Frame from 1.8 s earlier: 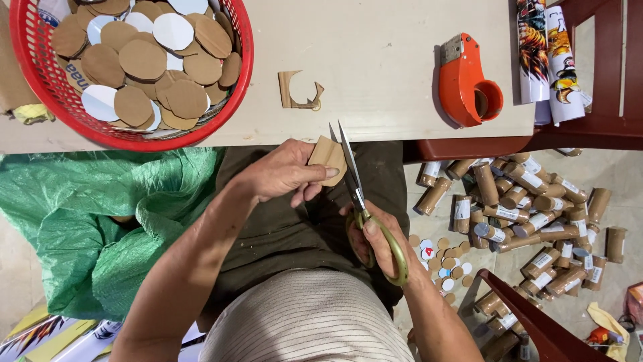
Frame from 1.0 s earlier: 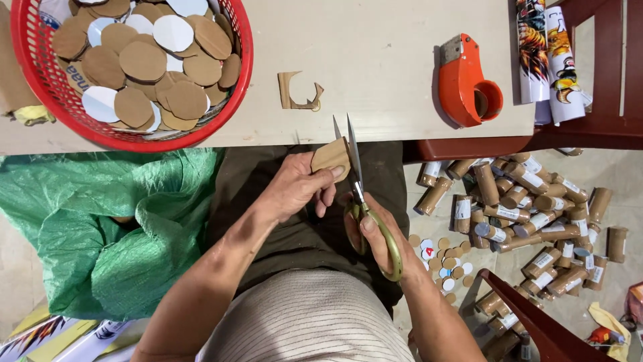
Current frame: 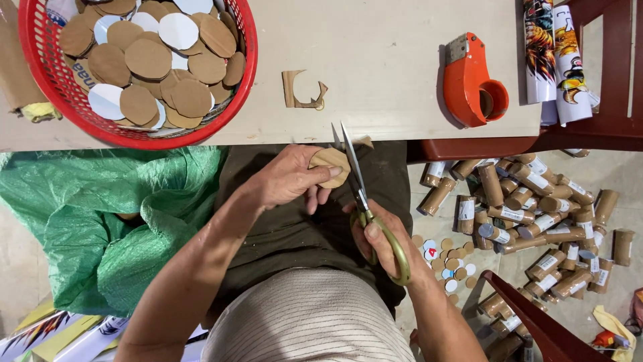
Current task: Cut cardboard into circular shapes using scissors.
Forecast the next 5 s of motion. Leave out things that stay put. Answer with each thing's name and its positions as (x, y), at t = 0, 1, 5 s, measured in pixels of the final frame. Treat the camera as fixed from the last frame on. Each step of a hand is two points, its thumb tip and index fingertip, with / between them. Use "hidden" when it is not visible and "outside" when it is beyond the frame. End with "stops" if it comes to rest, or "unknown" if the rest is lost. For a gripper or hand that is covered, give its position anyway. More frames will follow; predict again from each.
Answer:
scissors with brass handles: (366, 211) (370, 201) (415, 196)
left hand: (337, 167)/(342, 173) (100, 82)/(42, 45) unknown
right hand: (369, 226)/(348, 213) (376, 208)/(355, 208) (415, 201)/(400, 197)

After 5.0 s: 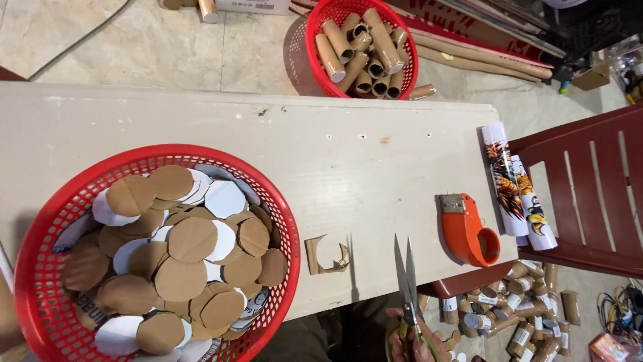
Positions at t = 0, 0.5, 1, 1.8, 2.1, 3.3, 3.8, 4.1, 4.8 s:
scissors with brass handles: (411, 317) (412, 312) (406, 318) (400, 331) (443, 331) (434, 320) (385, 357) outside outside
stack of cardboard squares: hidden hidden hidden outside (277, 240) (300, 152) stops
blue and white cardboard piece: hidden hidden hidden hidden hidden (320, 206) (344, 314) (346, 324) (333, 311)
right hand: (418, 330)/(392, 312) (424, 329)/(396, 311) (419, 335)/(385, 304) (421, 360)/(367, 312) outside/(405, 311) (454, 358)/(401, 307) outside/(357, 325) outside/(353, 347) outside

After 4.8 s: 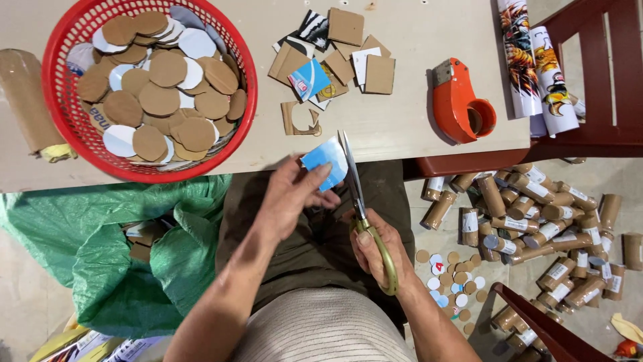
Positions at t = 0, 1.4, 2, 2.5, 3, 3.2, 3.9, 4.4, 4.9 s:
blue and white cardboard piece: (325, 164) (326, 165) (332, 168) (325, 174) (329, 180) (329, 182) (328, 186) (328, 188) (324, 184)
left hand: (327, 166)/(328, 164) (336, 174)/(342, 180) (336, 177)/(333, 191) (335, 179)/(338, 187) (338, 189)/(331, 204) (336, 191)/(326, 204) (339, 189)/(334, 197) (333, 191)/(331, 201) (330, 188)/(336, 192)
right hand: (358, 232)/(345, 220) (356, 238)/(354, 236) (372, 229)/(351, 229) (355, 241)/(353, 233) (366, 243)/(355, 237) (368, 242)/(349, 230) (367, 245)/(352, 232) (365, 244)/(346, 220) (362, 246)/(347, 230)

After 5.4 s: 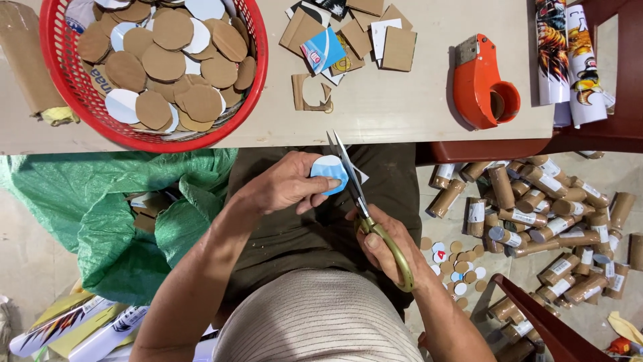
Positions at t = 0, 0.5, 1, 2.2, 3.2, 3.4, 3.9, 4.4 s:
scissors with brass handles: (367, 218) (378, 219) (400, 208) (371, 184) (370, 198) (372, 203) (364, 206) (366, 206)
blue and white cardboard piece: (329, 174) (233, 96) (190, 81) stops
blue cardboard piece with red logo: (323, 50) (323, 50) (350, 46) (339, 132) (335, 150) (333, 151) (330, 145) (332, 158)
left hand: (337, 181)/(333, 192) (241, 112)/(222, 105) (344, 69)/(326, 39) (333, 123)/(332, 113) (339, 158)/(332, 170) (337, 162)/(325, 171) (337, 155)/(340, 160) (342, 166)/(340, 175)
right hand: (369, 238)/(350, 222) (376, 236)/(363, 219) (407, 230)/(380, 207) (371, 194)/(354, 191) (375, 205)/(352, 205) (374, 213)/(355, 213) (360, 221)/(349, 209) (371, 218)/(349, 210)

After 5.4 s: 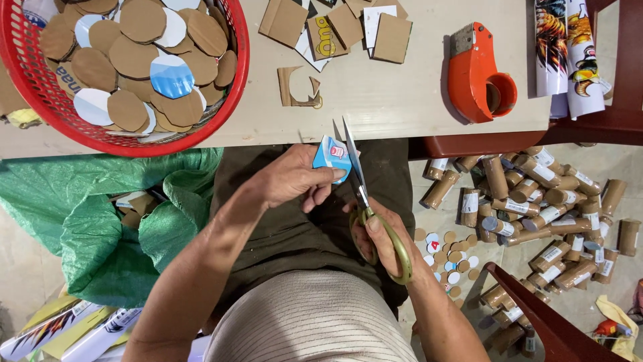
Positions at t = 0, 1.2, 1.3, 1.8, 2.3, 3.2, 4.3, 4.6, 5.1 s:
scissors with brass handles: (366, 208) (365, 209) (366, 207) (368, 206) (377, 205) (368, 202) (395, 195) (368, 196) (358, 203)
blue cardboard piece with red logo: (333, 160) (327, 160) (331, 157) (337, 165) (333, 167) (204, 87) (175, 75) stops
plain brown cardboard piece: (346, 26) (346, 26) (346, 26) (346, 26) (346, 26) (346, 26) (353, 46) (332, 138) (319, 163)
left hand: (339, 167)/(337, 179) (332, 167)/(326, 182) (334, 166)/(334, 181) (341, 167)/(341, 182) (337, 176)/(339, 186) (216, 113)/(208, 111) (341, 74)/(334, 60) (327, 142)/(338, 145) (323, 160)/(337, 167)
right hand: (372, 219)/(347, 213) (370, 220)/(347, 215) (369, 219)/(346, 213) (376, 220)/(346, 207) (381, 230)/(355, 200) (368, 218)/(352, 207) (394, 204)/(374, 194) (360, 221)/(353, 186) (353, 228)/(349, 210)

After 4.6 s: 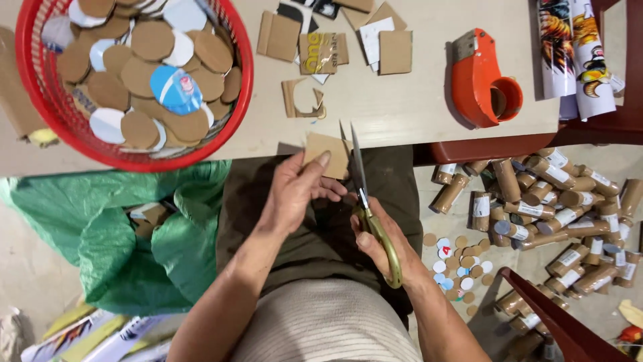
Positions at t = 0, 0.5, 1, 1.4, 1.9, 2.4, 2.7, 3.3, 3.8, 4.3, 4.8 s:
scissors with brass handles: (366, 210) (356, 217) (359, 227) (359, 226) (378, 232) (384, 233) (386, 237) (388, 234) (387, 240) stops
plain brown cardboard piece: (327, 156) (317, 180) (310, 181) (316, 180) (344, 190) (350, 195) stops
left hand: (324, 157)/(335, 160) (321, 176)/(335, 181) (317, 177)/(324, 185) (326, 184)/(333, 192) (348, 190)/(348, 207) (353, 201)/(347, 215) (352, 201)/(341, 212) (362, 192)/(360, 204) (356, 196)/(352, 207) (361, 198)/(355, 215) (356, 198)/(341, 214)
right hand: (357, 236)/(352, 200) (351, 243)/(348, 224) (359, 241)/(346, 234) (353, 248)/(350, 232) (382, 242)/(363, 238) (394, 251)/(364, 237) (391, 247)/(369, 245) (393, 249)/(369, 232) (390, 249)/(370, 248) (395, 249)/(367, 238) (387, 247)/(368, 250)

